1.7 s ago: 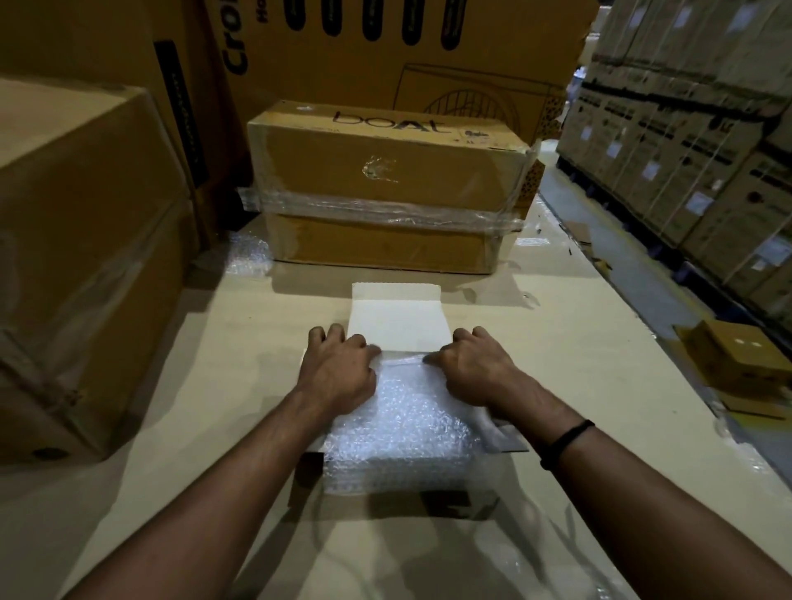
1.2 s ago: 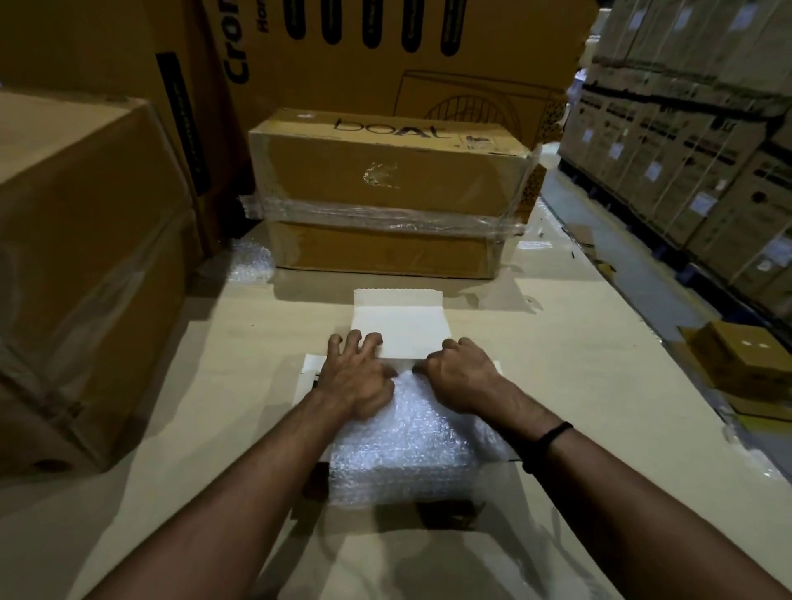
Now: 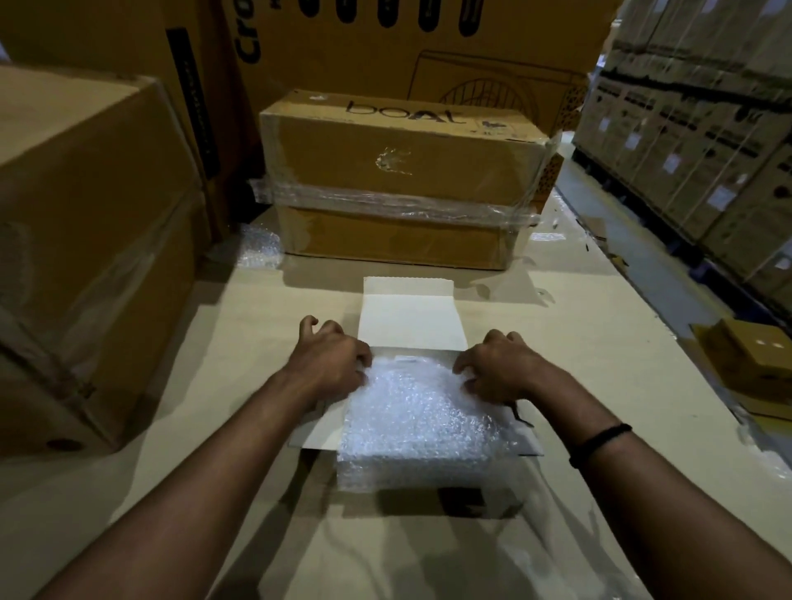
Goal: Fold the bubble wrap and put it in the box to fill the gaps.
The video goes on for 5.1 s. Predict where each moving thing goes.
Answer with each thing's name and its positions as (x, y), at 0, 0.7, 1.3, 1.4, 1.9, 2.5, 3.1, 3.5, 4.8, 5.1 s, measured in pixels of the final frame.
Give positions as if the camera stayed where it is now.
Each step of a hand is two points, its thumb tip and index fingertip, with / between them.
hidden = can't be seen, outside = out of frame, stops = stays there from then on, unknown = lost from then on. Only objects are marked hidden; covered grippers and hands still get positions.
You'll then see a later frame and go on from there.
folded bubble wrap sheet: (418, 421) (412, 418) (412, 420) (414, 416) (421, 415) (416, 407) stops
left hand: (366, 373)/(369, 361) (363, 386)/(356, 379) (364, 426)/(354, 407) (367, 426)/(359, 396) (399, 462)/(387, 424) (384, 432)/(401, 413) (374, 431)/(397, 440) (399, 439)/(393, 436) (370, 446)/(403, 355) (372, 434)/(391, 351)
right hand: (463, 381)/(453, 367) (470, 385)/(463, 383) (462, 411)/(468, 403) (467, 417)/(471, 403) (467, 408)/(467, 397) (478, 433)/(474, 435) (492, 419)/(448, 421) (460, 441)/(456, 389) (455, 442)/(425, 356) (473, 451)/(452, 362)

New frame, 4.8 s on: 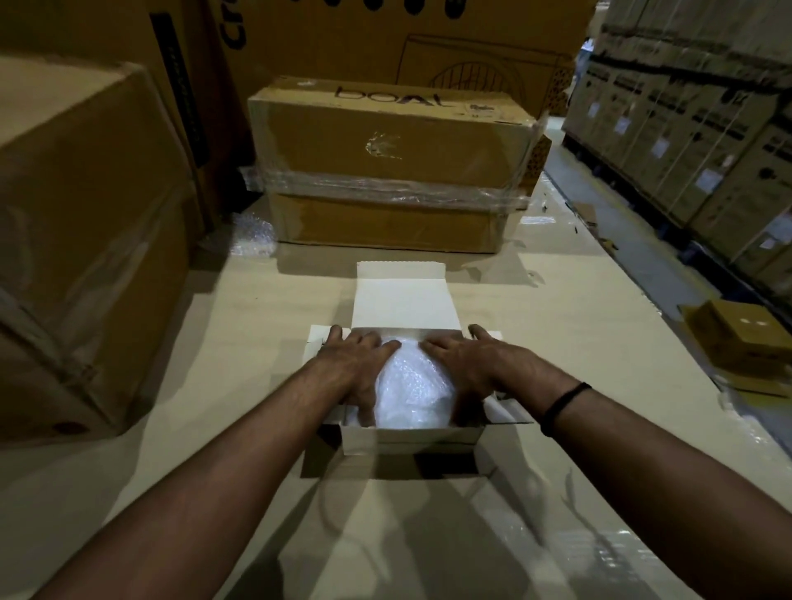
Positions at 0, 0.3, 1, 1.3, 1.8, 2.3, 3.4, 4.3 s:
left hand: (367, 421)/(397, 335) (370, 409)/(385, 331) (370, 417)/(378, 332) (375, 415)/(381, 329) (388, 403)/(379, 324) (359, 399)/(357, 363) (356, 384)/(331, 340) (372, 410)/(381, 332)
right hand: (450, 415)/(419, 335) (466, 422)/(445, 340) (439, 416)/(401, 331) (438, 414)/(404, 327) (411, 409)/(411, 334) (465, 410)/(450, 341) (416, 406)/(398, 377) (424, 409)/(404, 359)

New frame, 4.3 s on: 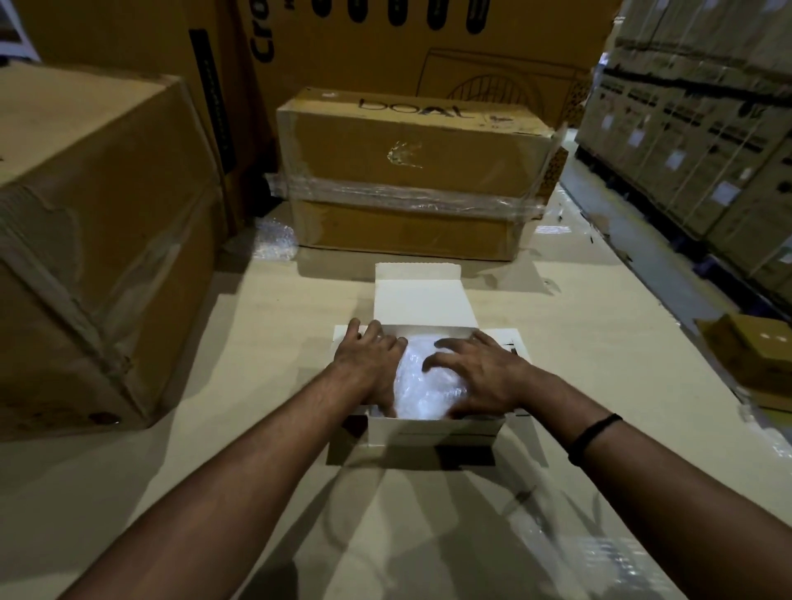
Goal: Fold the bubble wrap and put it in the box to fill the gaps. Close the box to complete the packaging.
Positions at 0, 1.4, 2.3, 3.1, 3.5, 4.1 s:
folded bubble wrap sheet: (424, 376) (444, 377) (444, 377) (444, 377) hidden hidden
left hand: (391, 411)/(401, 335) (435, 381)/(410, 332) (408, 377)/(395, 343) (393, 348)/(374, 322) (394, 392)/(396, 370) (392, 388)/(395, 371)
right hand: (443, 411)/(423, 361) (501, 363)/(508, 351) (459, 395)/(450, 370) (482, 250)/(476, 250) (480, 400)/(472, 372) (470, 388)/(464, 365)

